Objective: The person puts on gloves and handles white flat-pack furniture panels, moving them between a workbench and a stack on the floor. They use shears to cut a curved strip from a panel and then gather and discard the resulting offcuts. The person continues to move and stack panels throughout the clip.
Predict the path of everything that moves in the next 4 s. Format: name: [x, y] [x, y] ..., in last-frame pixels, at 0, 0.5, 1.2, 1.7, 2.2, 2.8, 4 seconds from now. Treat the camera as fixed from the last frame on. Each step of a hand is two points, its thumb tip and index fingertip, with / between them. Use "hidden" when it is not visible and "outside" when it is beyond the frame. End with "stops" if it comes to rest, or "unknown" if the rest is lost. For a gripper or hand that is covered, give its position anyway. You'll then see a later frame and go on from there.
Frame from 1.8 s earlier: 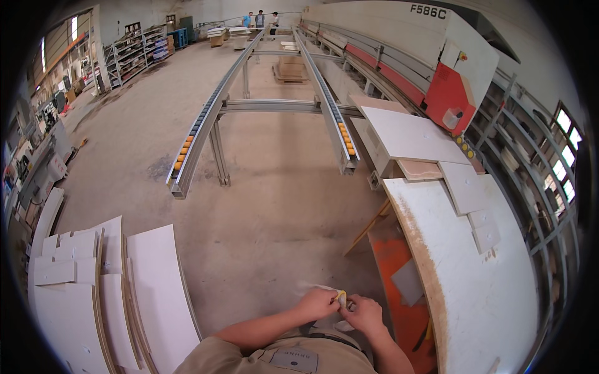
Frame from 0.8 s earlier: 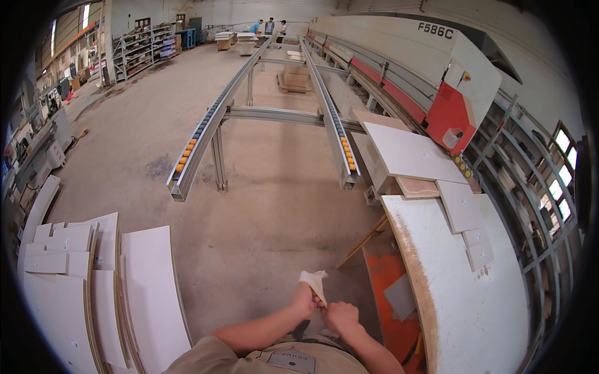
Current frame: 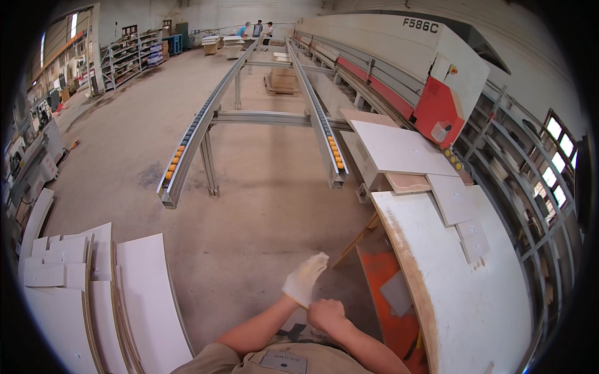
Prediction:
left hand: [313, 261]/[327, 263] [327, 248]/[334, 239] [322, 242]/[325, 237] [323, 276]/[325, 258] [325, 285]/[329, 281] [330, 292]/[327, 288] [235, 314]/[243, 313]
right hand: [311, 314]/[313, 315] [311, 311]/[314, 313] [304, 311]/[311, 312] [332, 283]/[335, 272] [338, 293]/[342, 282] [357, 275]/[358, 276] [256, 314]/[246, 307]

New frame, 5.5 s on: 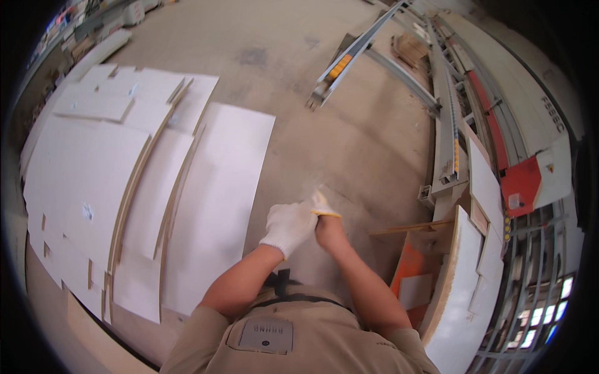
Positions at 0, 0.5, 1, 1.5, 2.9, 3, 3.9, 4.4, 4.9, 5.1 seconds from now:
medium white panel: [490, 254] [490, 254] [490, 254] [490, 254] [490, 254] [490, 254] [490, 254] [474, 258] [463, 294] [460, 307]
small narrow white panel: [484, 288] [484, 288] [484, 288] [484, 288] [484, 288] [484, 288] [468, 301] [460, 303] [447, 323] [438, 327]
small narrow white panel: [478, 304] [478, 304] [478, 304] [478, 304] [478, 304] [478, 304] [470, 316] [465, 320] [453, 336] [451, 332]
left hand: [308, 215]/[302, 216] [324, 218]/[313, 214] [335, 232]/[321, 234] [334, 234]/[318, 235] [412, 348]/[407, 343] [429, 336]/[425, 333] [465, 314]/[468, 309] [490, 242]/[489, 232] [477, 279]/[479, 269] [476, 299]/[478, 294]
right hand: [311, 219]/[309, 208] [328, 209]/[329, 195] [337, 192]/[335, 179] [319, 214]/[321, 195] [452, 318]/[462, 308] [446, 324]/[456, 321] [477, 305]/[477, 307] [472, 314]/[471, 317] [450, 340]/[448, 348] [435, 341]/[433, 350]

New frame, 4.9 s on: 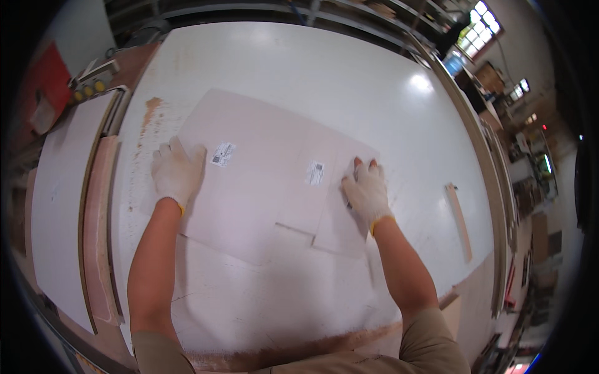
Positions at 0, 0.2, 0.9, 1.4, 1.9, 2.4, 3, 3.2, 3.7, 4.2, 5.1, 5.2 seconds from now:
medium white panel: [239, 173] [272, 177] [280, 180] [350, 190] [416, 263] stops
small narrow white panel: [307, 182] [322, 227] [315, 250] [320, 257] [338, 257] [337, 253] [367, 300] [369, 303] [374, 310] [380, 314] [384, 311] [385, 312]
small narrow white panel: [348, 201] [352, 268] [349, 296] [297, 290] [315, 282] [295, 268] [345, 329] [348, 334] [354, 344] [357, 347] [349, 345] [349, 346]
wooden stick tool with blade: [461, 221] [461, 221] [461, 221] [461, 221] [458, 216] [454, 204] [430, 324] [422, 337] [419, 339] [432, 345] [411, 356] [406, 356]
left hand: [199, 149]/[176, 146] [247, 133]/[232, 121] [347, 313]/[335, 295] [279, 270]/[264, 245] [343, 246]/[338, 217] [359, 231]/[350, 200] [377, 274]/[374, 247] [378, 276]/[375, 251] [382, 289]/[379, 269] [386, 290]/[386, 270] [373, 290]/[363, 268] [374, 290]/[365, 268]
right hand: [349, 180]/[361, 161] [363, 274]/[375, 248] [311, 122]/[309, 113] [397, 186]/[408, 173] [451, 232]/[459, 223] [455, 218]/[460, 209] [436, 341]/[422, 331] [429, 352]/[417, 343] [421, 354]/[418, 340] [441, 356]/[435, 344] [417, 366]/[411, 349] [412, 367]/[408, 350]

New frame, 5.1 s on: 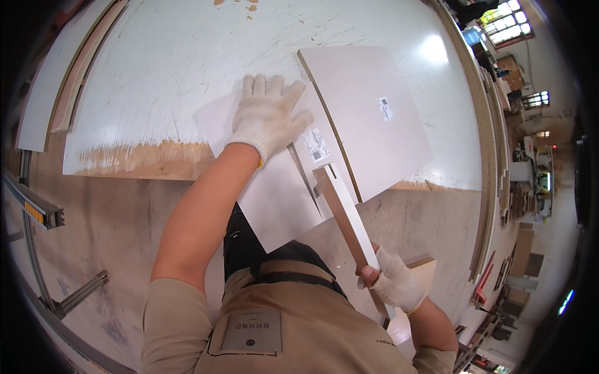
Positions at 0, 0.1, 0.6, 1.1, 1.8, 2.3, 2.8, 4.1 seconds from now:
small narrow white panel: [319, 152] [320, 153] [321, 149] [292, 131] [276, 128] [279, 122] [287, 103] [263, 223]
small narrow white panel: [258, 171] [257, 172] [260, 172] [234, 139] [214, 128] [220, 142] [234, 130] [276, 253]
wooden stick tool with blade: [352, 236] [347, 241] [374, 247] [425, 104] [440, 106] stops
left hand: [305, 113]/[296, 85] [306, 112]/[297, 84] [310, 113]/[301, 82] [288, 97]/[287, 68] [208, 155]/[166, 166] [198, 172]/[196, 191] [210, 148]/[235, 146] [288, 256]/[276, 238]
right hand: [363, 268]/[358, 240] [356, 275]/[355, 245] [390, 273]/[376, 251] [429, 124]/[438, 112] [349, 171]/[342, 141] [283, 159]/[295, 119] [277, 141]/[302, 98] [384, 167]/[372, 171]

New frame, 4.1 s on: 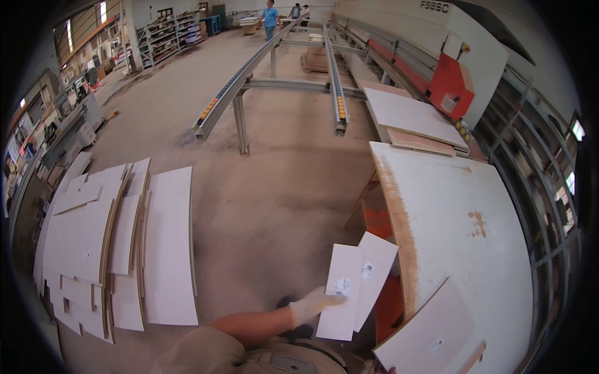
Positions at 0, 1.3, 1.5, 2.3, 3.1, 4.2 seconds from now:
medium white panel: [433, 337] [124, 206] [103, 211] [78, 219] [92, 185] [92, 185]
small narrow white panel: [372, 276] [110, 356] [104, 349] [100, 362] [95, 326] [109, 194]
small narrow white panel: [341, 292] [123, 373] [110, 367] [99, 371] [77, 339] [63, 249]
left hand: [344, 298]/[350, 292] outside/[127, 370] [116, 369]/[117, 365] outside/[108, 373] [86, 345]/[87, 341] [70, 260]/[64, 252]
right hand: [400, 367]/[391, 362] [126, 213]/[124, 207] [97, 217]/[97, 210] [59, 235]/[59, 233] [73, 307]/[83, 315] [87, 193]/[94, 192]

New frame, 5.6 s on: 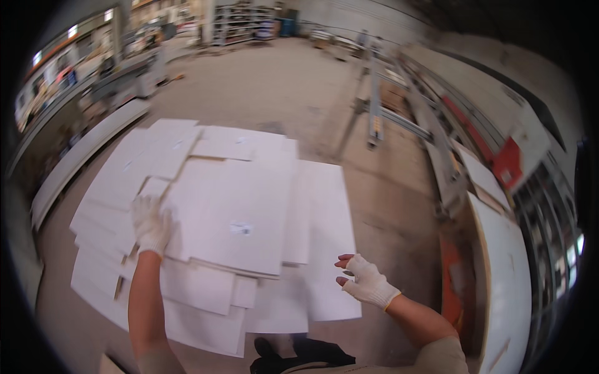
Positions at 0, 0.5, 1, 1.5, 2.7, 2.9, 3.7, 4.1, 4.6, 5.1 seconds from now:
large white panel: [481, 175] [481, 175] [481, 175] [481, 175] [482, 209] [478, 219] [486, 223] [445, 199] [353, 202] [256, 219]
left hand: [168, 211]/[158, 202] [291, 215]/[286, 201] [395, 251]/[391, 250] [436, 235]/[429, 239] [467, 203]/[463, 207] [465, 206]/[461, 211] [449, 203]/[444, 203] [426, 220]/[420, 228] [390, 288]/[387, 292] [301, 324]/[312, 324]
right hand: [338, 277]/[338, 264] [432, 296]/[432, 288] [487, 294]/[490, 291] [495, 274]/[497, 274] [511, 246]/[514, 244] [510, 248]/[511, 249] [534, 249]/[529, 259] [509, 188]/[503, 187] [408, 126]/[407, 131] [289, 123]/[288, 126]

